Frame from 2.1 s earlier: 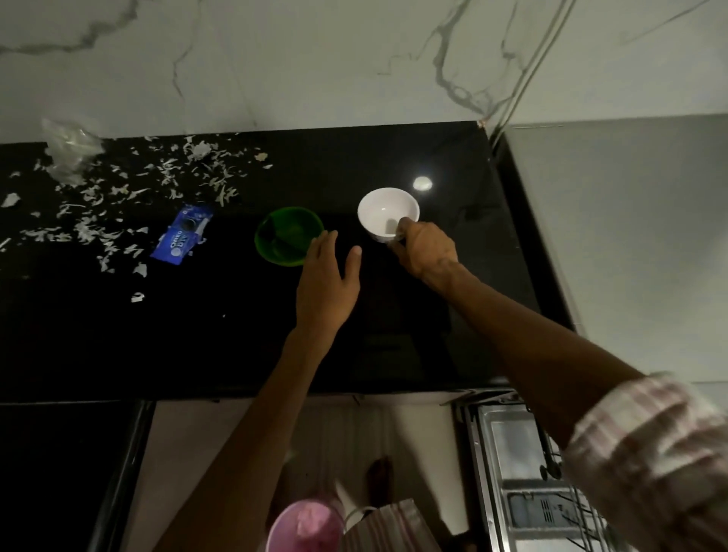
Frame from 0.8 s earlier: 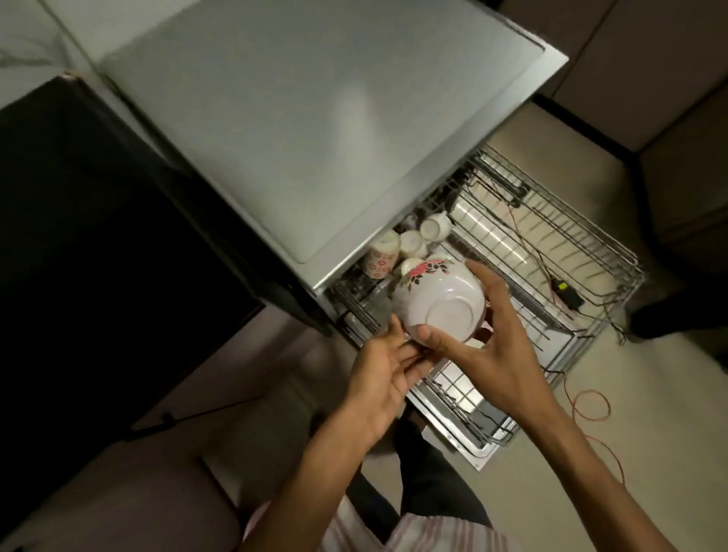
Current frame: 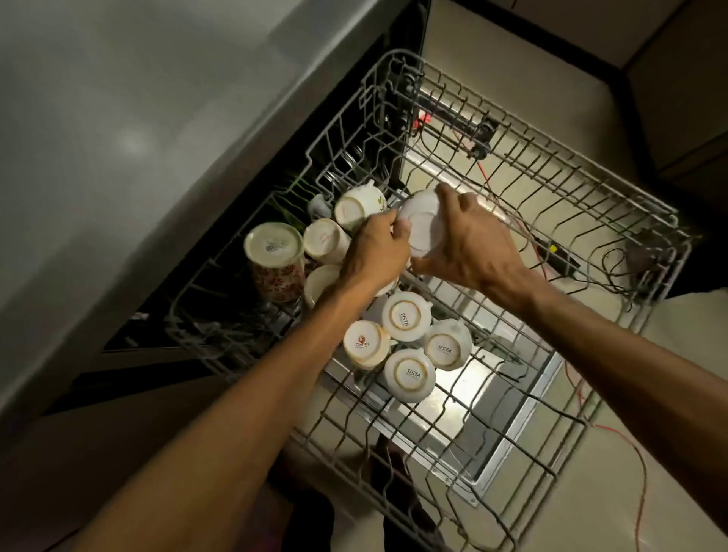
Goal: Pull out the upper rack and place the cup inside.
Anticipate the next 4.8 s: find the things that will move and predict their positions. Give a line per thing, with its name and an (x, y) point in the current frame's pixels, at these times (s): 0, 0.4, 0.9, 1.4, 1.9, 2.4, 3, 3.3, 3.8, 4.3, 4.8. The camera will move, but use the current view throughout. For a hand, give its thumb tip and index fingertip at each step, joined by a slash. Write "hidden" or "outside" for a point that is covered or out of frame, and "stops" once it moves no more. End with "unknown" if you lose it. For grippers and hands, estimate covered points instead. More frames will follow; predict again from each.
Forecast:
white floral bowl: (421, 223) (404, 220) (408, 223) (411, 228) stops
green plastic bowl: outside outside outside outside outside outside outside hidden hidden (371, 410) (454, 260)
left hand: (405, 219)/(403, 236) (403, 229)/(391, 200) (406, 233)/(397, 197) (407, 240)/(377, 194) outside unknown
right hand: (406, 269)/(433, 190) (401, 265)/(413, 196) (399, 269)/(412, 190) (426, 236)/(448, 179) unknown

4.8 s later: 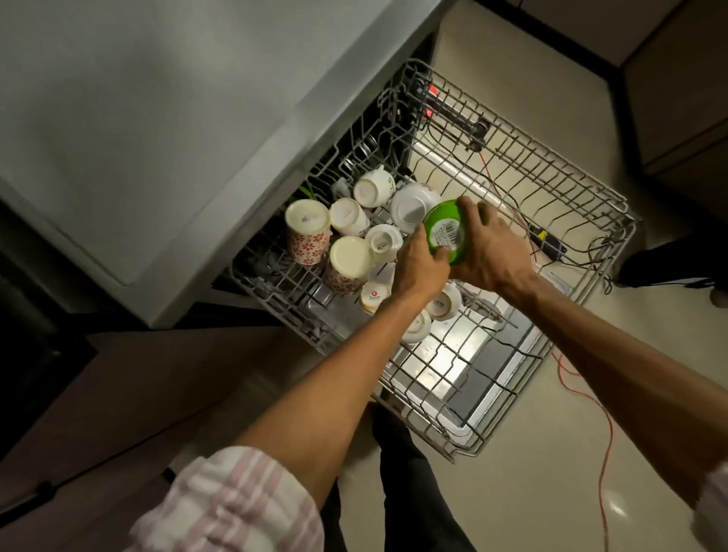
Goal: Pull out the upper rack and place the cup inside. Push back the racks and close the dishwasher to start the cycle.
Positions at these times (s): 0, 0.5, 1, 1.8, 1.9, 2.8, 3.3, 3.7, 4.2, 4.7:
green plastic bowl: (447, 231) (447, 236) (453, 238) (458, 250) stops
left hand: (447, 249)/(426, 223) (457, 250)/(433, 227) (459, 258)/(441, 220) (458, 253)/(435, 219) (458, 262)/(432, 223) outside outside outside outside/(675, 422) (589, 364)/(541, 351)
right hand: (437, 275)/(459, 202) (443, 280)/(454, 213) (446, 277)/(456, 221) (465, 267)/(491, 222) (483, 273)/(509, 228) outside/(711, 534) outside outside outside (631, 346)/(573, 303)

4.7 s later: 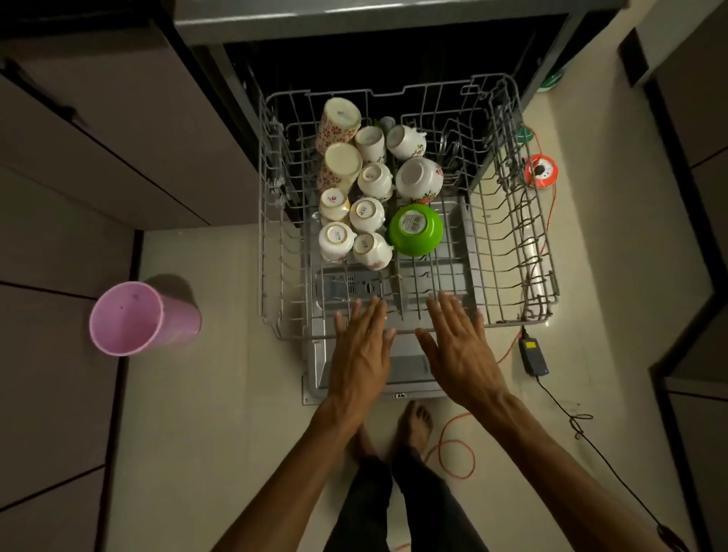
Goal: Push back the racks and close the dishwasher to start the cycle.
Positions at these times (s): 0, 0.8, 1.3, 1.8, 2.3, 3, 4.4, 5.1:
upper wire dishwasher rack: (407, 216) (402, 197) (397, 146) (386, 90) (386, 75) (385, 102) stops
steel dishwasher door: (398, 319) (398, 319) (398, 319) (398, 319) (398, 319) (398, 319) (394, 304) (401, 307)
left hand: (392, 329)/(380, 307) (365, 310)/(376, 293) (356, 222)/(371, 212) (356, 138)/(363, 136) (358, 110)/(363, 112) (381, 202)/(365, 181) (369, 384)/(369, 392) (363, 368)/(363, 381)
right hand: (422, 332)/(430, 295) (422, 308)/(408, 281) (418, 225)/(402, 203) (403, 142)/(383, 129) (399, 113)/(382, 99) (388, 193)/(399, 169) (417, 376)/(412, 381) (434, 365)/(427, 366)

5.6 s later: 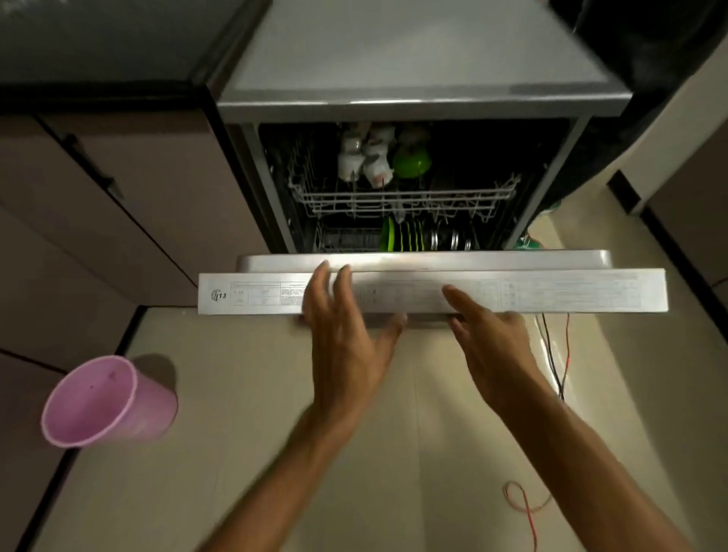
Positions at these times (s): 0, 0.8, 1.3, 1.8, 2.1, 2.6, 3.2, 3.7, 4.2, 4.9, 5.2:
steel dishwasher door: (427, 287) (408, 233) (405, 227) stops
left hand: (401, 312)/(345, 266) (386, 183)/(369, 93) (379, 162)/(376, 73) (380, 141)/(384, 66) (379, 143)/(379, 64) (379, 101)/(372, 57) outside outside outside outside outside
right hand: (445, 292)/(447, 290) (415, 178)/(427, 90) (414, 163)/(419, 81) (410, 142)/(404, 65) (407, 138)/(410, 61) (390, 96)/(410, 56) outside outside outside outside outside

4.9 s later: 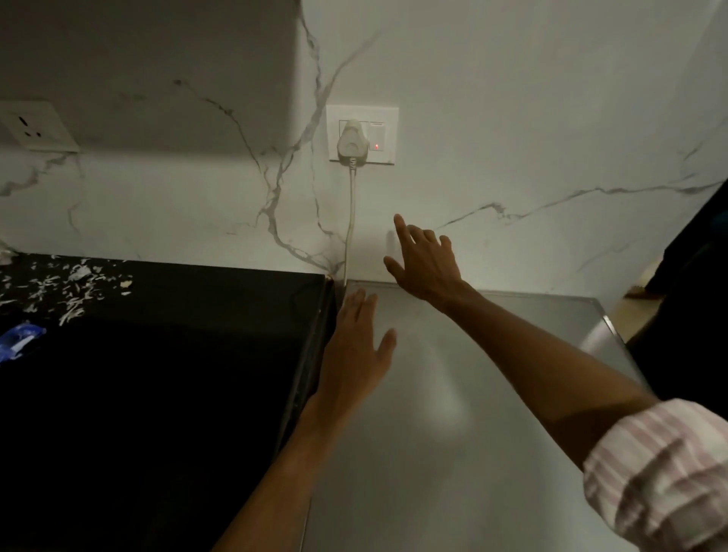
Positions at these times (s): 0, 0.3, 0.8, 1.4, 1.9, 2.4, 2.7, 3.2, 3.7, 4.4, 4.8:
left hand: (395, 327)/(371, 287) (410, 378)/(380, 336) (435, 502)/(397, 452) outside outside outside outside outside outside outside outside
right hand: (387, 261)/(403, 219) (414, 333)/(431, 293) (466, 498)/(478, 448) outside outside outside outside outside outside outside outside

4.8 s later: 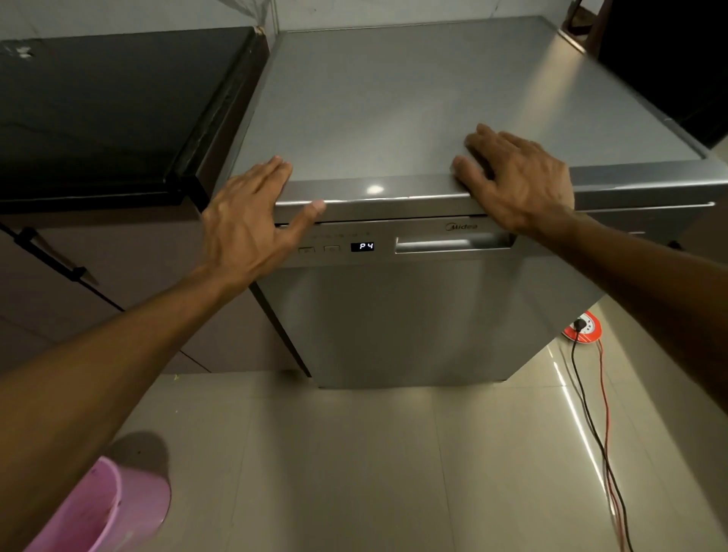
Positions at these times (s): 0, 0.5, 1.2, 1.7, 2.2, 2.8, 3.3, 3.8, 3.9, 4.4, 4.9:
left hand: (314, 199)/(281, 158) (301, 178)/(283, 162) (298, 177)/(287, 175) (301, 176)/(288, 165) (322, 170)/(293, 160) (323, 170)/(290, 156) (323, 169)/(286, 157) (322, 168)/(289, 143) (322, 169)/(291, 141) (332, 172)/(308, 135) (332, 170)/(308, 133)
right hand: (465, 159)/(474, 150) (611, 241)/(622, 152) (637, 240)/(633, 154) (617, 240)/(629, 156) (521, 156)/(539, 161) (527, 152)/(547, 160) (525, 153)/(544, 165) (525, 155)/(543, 167) (527, 157)/(545, 169) (449, 157)/(459, 128) (448, 158)/(459, 127)

